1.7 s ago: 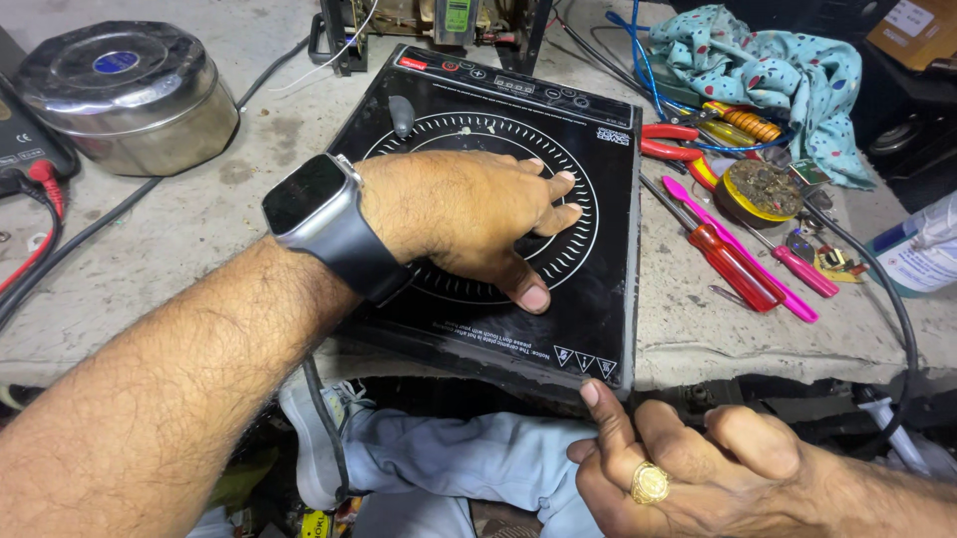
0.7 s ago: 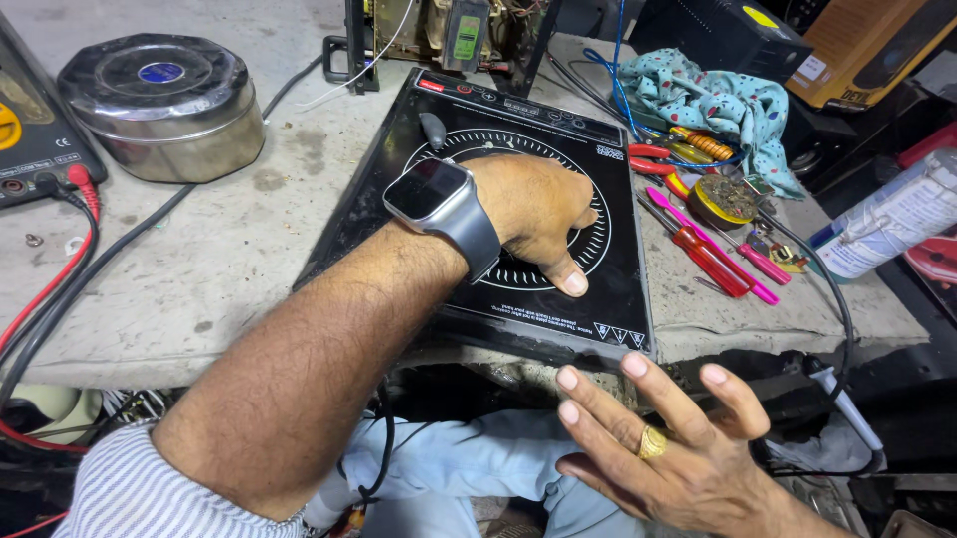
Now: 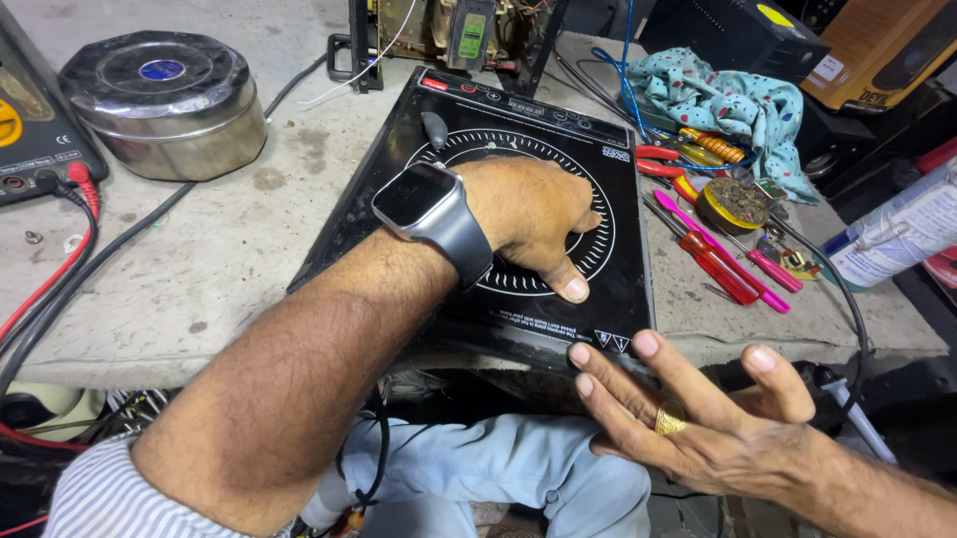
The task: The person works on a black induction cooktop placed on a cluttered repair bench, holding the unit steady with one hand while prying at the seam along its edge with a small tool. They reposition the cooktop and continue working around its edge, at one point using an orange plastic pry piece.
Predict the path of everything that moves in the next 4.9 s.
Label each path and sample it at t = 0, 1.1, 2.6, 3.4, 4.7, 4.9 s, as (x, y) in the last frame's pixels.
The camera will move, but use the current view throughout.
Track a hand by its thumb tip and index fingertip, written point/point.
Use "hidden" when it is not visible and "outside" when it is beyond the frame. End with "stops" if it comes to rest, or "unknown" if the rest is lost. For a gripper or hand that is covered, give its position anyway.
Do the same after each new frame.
right hand: (600, 430)/(600, 369) (627, 466)/(679, 413) (576, 455)/(601, 393) (613, 465)/(644, 405) (542, 454)/(541, 362) (537, 459)/(547, 390)

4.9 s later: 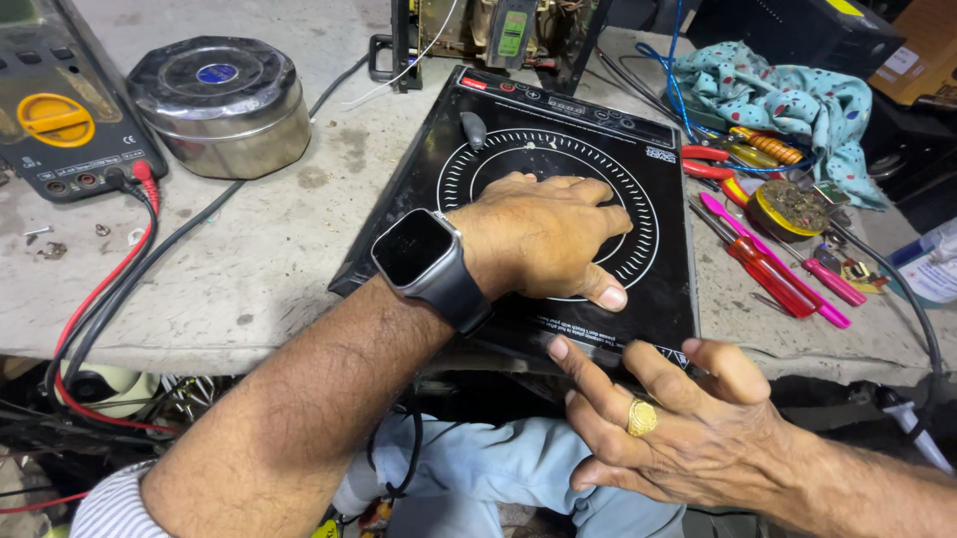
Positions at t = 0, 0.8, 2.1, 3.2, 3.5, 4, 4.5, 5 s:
left hand: (616, 309)/(629, 225) (606, 310)/(621, 227) (586, 314)/(645, 237) (608, 340)/(642, 230) (619, 342)/(645, 232) (621, 339)/(641, 232) (611, 340)/(647, 227) (622, 348)/(646, 237)
right hand: (567, 467)/(580, 397) (594, 467)/(621, 428) (687, 524)/(728, 437) (693, 508)/(727, 392) (694, 519)/(723, 393) (574, 477)/(699, 391) (521, 471)/(682, 437) (754, 441)/(834, 393)

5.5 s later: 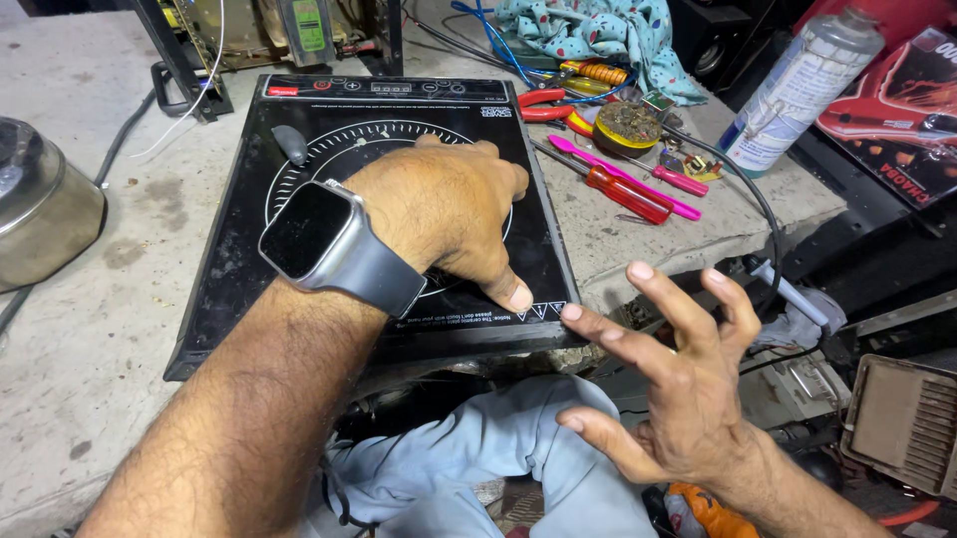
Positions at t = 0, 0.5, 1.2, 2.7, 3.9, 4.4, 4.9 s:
left hand: (514, 317)/(502, 200) (511, 312)/(505, 197) (513, 309)/(505, 188) (508, 320)/(501, 207) (489, 322)/(496, 199) (463, 326)/(478, 173) (452, 331)/(469, 178)
right hand: (567, 412)/(614, 332) (587, 448)/(602, 327) (617, 340)/(628, 319) (560, 333)/(593, 228) (566, 164)/(548, 145) (728, 159)/(707, 158) (631, 238)/(628, 224)

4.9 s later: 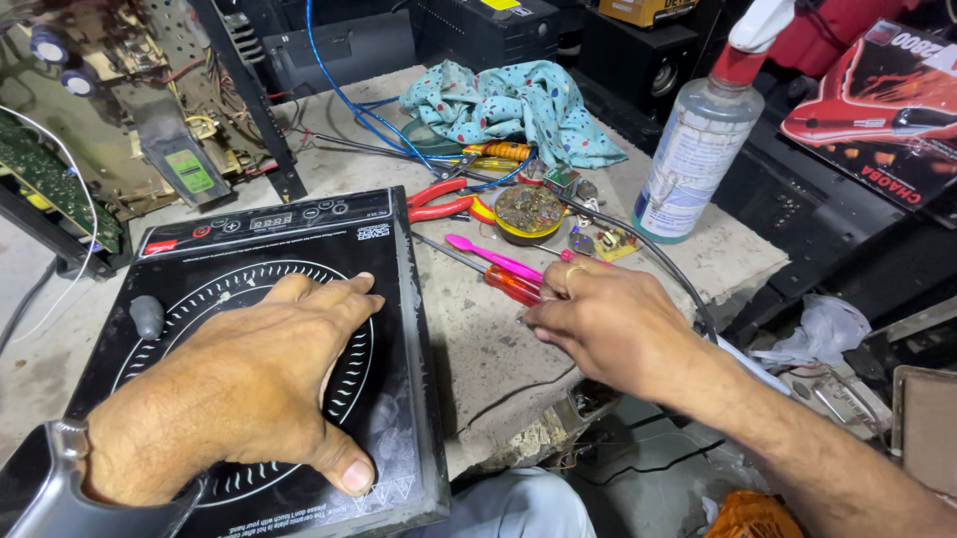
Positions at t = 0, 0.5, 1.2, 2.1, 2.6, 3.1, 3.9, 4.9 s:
small thin metal blade: hidden hidden (408, 228) (412, 230) (412, 227) (412, 227) (462, 276) (416, 226)
left hand: (343, 481)/(364, 297) (349, 490)/(371, 280) (344, 488)/(370, 282) (352, 488)/(373, 279) (360, 485)/(378, 292) (362, 485)/(377, 297) (365, 480)/(385, 298) (364, 481)/(376, 303)
right hand: (545, 333)/(543, 316) (529, 306)/(535, 298) (411, 220)/(407, 211) (413, 222)/(411, 213) (413, 221)/(411, 212) (416, 221)/(414, 214) (478, 268)/(471, 260) (428, 220)/(424, 211)

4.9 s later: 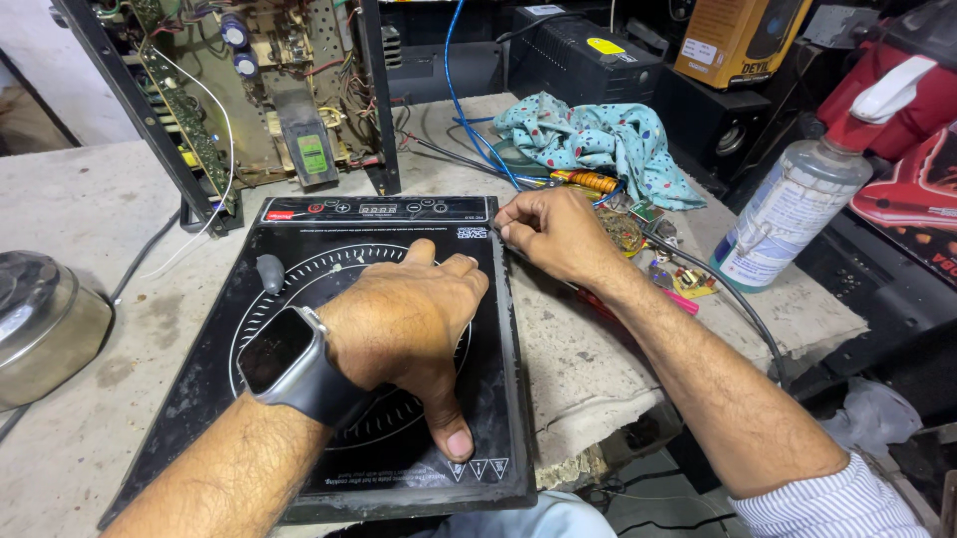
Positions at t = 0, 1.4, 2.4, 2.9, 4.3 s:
small thin metal blade: (498, 236) (499, 235) (509, 253) (509, 262) (513, 291)
left hand: (442, 460)/(464, 299) (450, 458)/(468, 301) (457, 447)/(471, 299) (459, 443)/(470, 299) (464, 439)/(473, 294)
right hand: (509, 233)/(505, 224) (506, 236)/(505, 229) (514, 250)/(515, 246) (517, 261)/(518, 255) (526, 289)/(523, 282)

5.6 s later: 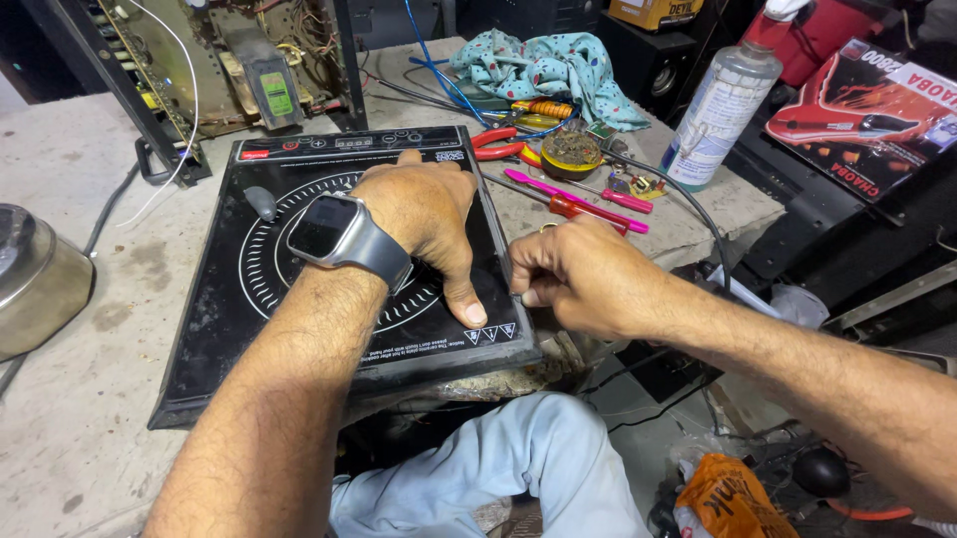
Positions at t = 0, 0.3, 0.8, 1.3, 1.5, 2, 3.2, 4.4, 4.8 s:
small thin metal blade: (516, 299) (516, 320) (569, 209) (502, 188) (475, 189) (470, 189) (472, 199) hidden hidden
small scrap of gray putty: hidden hidden (571, 203) (506, 180) (482, 177) (488, 179) (550, 217) (442, 357) (443, 357)
left hand: (464, 327)/(448, 212) (461, 328)/(446, 216) (447, 335)/(449, 203) (487, 273)/(461, 206) (475, 222)/(453, 203) (453, 201)/(444, 207) (451, 209)/(436, 217) (483, 236)/(477, 204) (483, 234)/(473, 199)
right hand: (535, 298)/(532, 290) (539, 325)/(535, 315) (579, 214)/(581, 206) (518, 180)/(509, 151) (490, 183)/(473, 164) (493, 197)/(482, 153) (562, 214)/(559, 210) (462, 366)/(442, 349) (462, 358)/(448, 345)

